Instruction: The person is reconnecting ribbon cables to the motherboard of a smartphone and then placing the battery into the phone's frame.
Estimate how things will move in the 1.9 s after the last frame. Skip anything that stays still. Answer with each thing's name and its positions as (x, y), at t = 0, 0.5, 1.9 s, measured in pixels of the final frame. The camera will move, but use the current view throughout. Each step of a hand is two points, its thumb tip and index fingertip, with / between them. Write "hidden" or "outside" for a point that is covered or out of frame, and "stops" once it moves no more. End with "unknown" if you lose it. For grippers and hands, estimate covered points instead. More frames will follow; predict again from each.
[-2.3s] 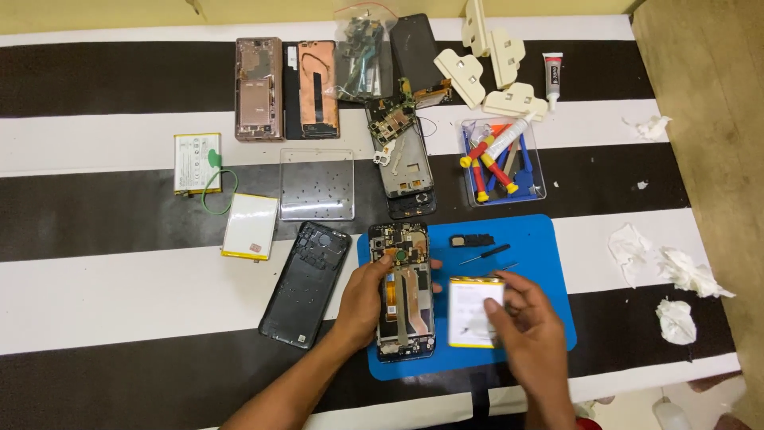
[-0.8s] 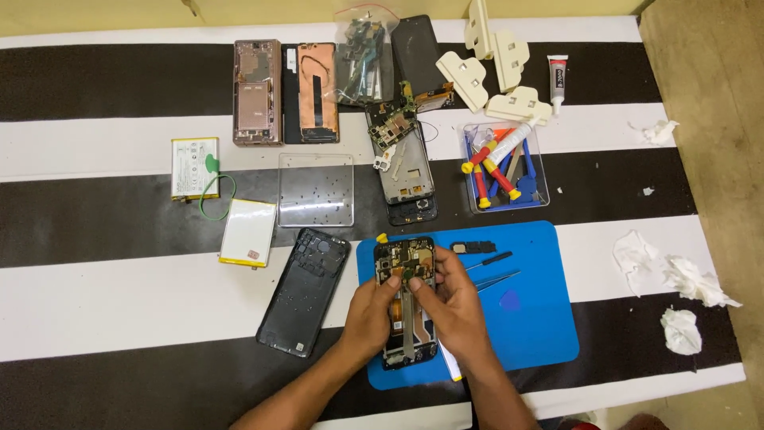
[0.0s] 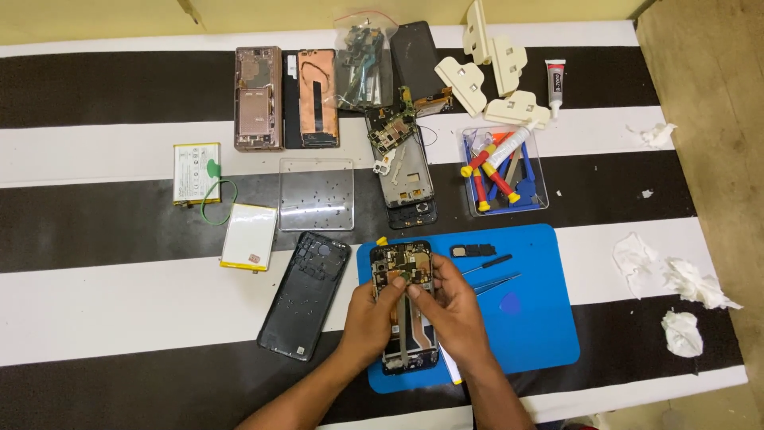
right hand: (410, 287)/(410, 259) (408, 283)/(407, 265) (428, 283)/(413, 265)

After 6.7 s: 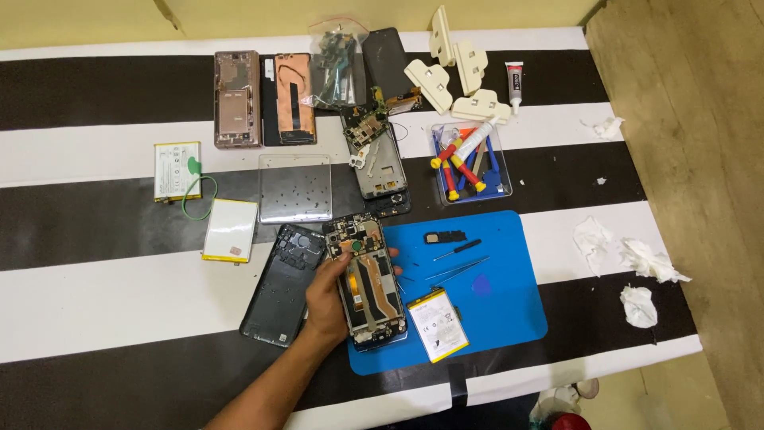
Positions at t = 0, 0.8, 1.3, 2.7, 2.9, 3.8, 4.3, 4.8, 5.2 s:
open smartphone with exposed motherboard: (366, 281) (360, 277) (363, 280) (383, 281) stops
white phone battery with yellow edges: (438, 325) (433, 321) (450, 315) (396, 284) (394, 285) (378, 284) (380, 285) (377, 284) (382, 289)
left hand: (353, 243)/(385, 242) (341, 251)/(372, 234) (343, 251)/(376, 235) (367, 276)/(374, 251) (366, 279)/(373, 256) (371, 289)/(375, 248) (383, 273)/(375, 249) (382, 267)/(375, 246) (387, 275)/(382, 253)
right hand: (685, 413)/(672, 384) (417, 332)/(455, 290) (464, 307)/(466, 307) (412, 269)/(416, 270) (407, 271)/(410, 267) (395, 270)/(412, 234) (399, 269)/(411, 238) (390, 269)/(410, 229) (402, 263)/(398, 237)

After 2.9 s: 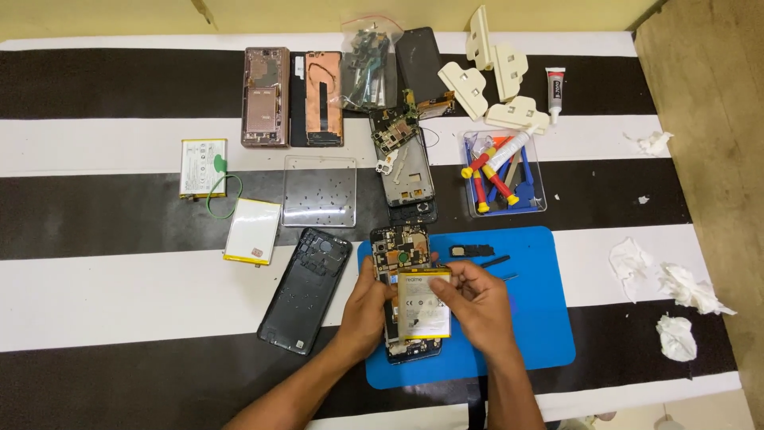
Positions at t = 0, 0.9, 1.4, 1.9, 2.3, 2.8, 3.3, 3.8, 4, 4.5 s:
open smartphone with exposed motherboard: (405, 293) (405, 290) (405, 291) (405, 291) (409, 295) (414, 301) (398, 289) (381, 276) stops
white phone battery with yellow edges: (424, 305) (409, 303) (409, 304) (407, 304) (413, 310) (418, 318) (401, 303) (387, 289) stops
left hand: (389, 289)/(397, 264) (393, 300)/(399, 257) (407, 284)/(399, 258) (407, 279)/(400, 255) (413, 288)/(408, 264) (419, 298)/(413, 267) (401, 281)/(394, 245) (387, 268)/(378, 234) stops
right hand: (433, 285)/(435, 280) (420, 283)/(441, 246) (425, 282)/(439, 250) (416, 282)/(438, 240) (428, 277)/(425, 247) (432, 279)/(426, 260) (438, 282)/(440, 257) (412, 286)/(418, 277) (400, 300)/(416, 270) (411, 285)/(416, 270)

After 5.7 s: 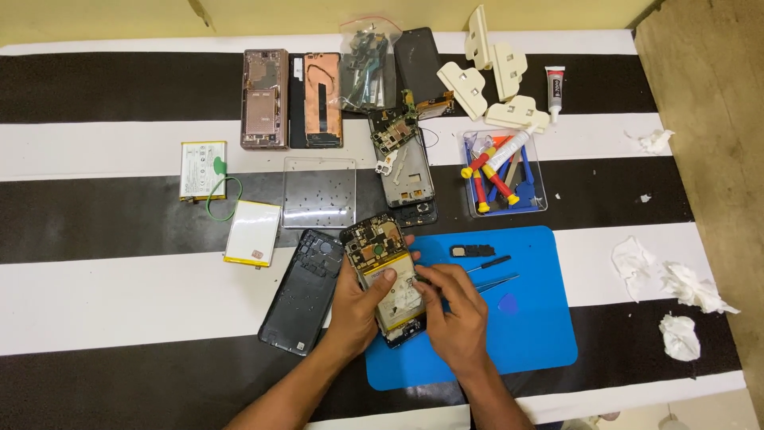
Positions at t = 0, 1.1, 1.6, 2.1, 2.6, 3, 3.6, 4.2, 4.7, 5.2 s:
open smartphone with exposed motherboard: (386, 279) (399, 290) stops
white phone battery with yellow edges: (393, 294) (404, 308) (407, 312) (403, 314) (402, 314) (403, 315) (406, 316) (406, 317) (404, 315) (405, 310)
left hand: (393, 273)/(387, 236) (412, 292)/(397, 249) (413, 297)/(401, 255) (406, 283)/(399, 261) (403, 282)/(396, 259) (404, 283)/(398, 259) (407, 285)/(399, 258) stops
right hand: (420, 285)/(420, 267) (416, 275)/(413, 245) (418, 275)/(415, 250) (415, 283)/(409, 257) (415, 282)/(408, 254) (413, 275)/(408, 260) (417, 276)/(412, 256) (419, 281)/(413, 254) (414, 276)/(410, 258) (425, 273)/(414, 244)

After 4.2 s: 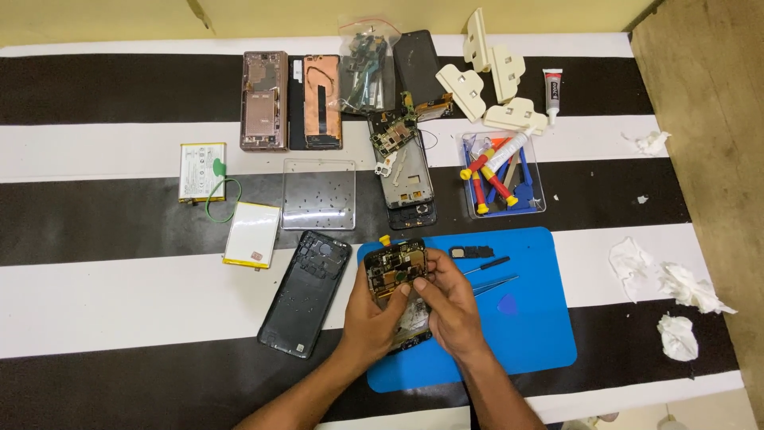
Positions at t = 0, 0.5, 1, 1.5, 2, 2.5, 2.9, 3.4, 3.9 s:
open smartphone with exposed motherboard: (399, 296) (397, 295) (398, 293) (384, 284) (381, 283) (385, 285) (388, 281) (387, 267) (384, 267)
white phone battery with yellow edges: (405, 315) (403, 314) (404, 309) (391, 299) (387, 297) (391, 300) (395, 296) (393, 281) (391, 280)
left hand: (406, 284)/(399, 256) (406, 283)/(398, 257) (405, 280)/(396, 252) (386, 269)/(381, 245) (383, 267)/(385, 236) (387, 268)/(387, 239) (393, 277)/(381, 248) (391, 269)/(385, 249) (389, 272)/(384, 249)
right hand: (418, 279)/(411, 253) (412, 275)/(409, 257) (423, 272)/(413, 243) (399, 299)/(400, 256) (401, 320)/(385, 288) (406, 316)/(386, 297) (414, 310)/(396, 283) (407, 287)/(413, 264) (409, 285)/(420, 261)

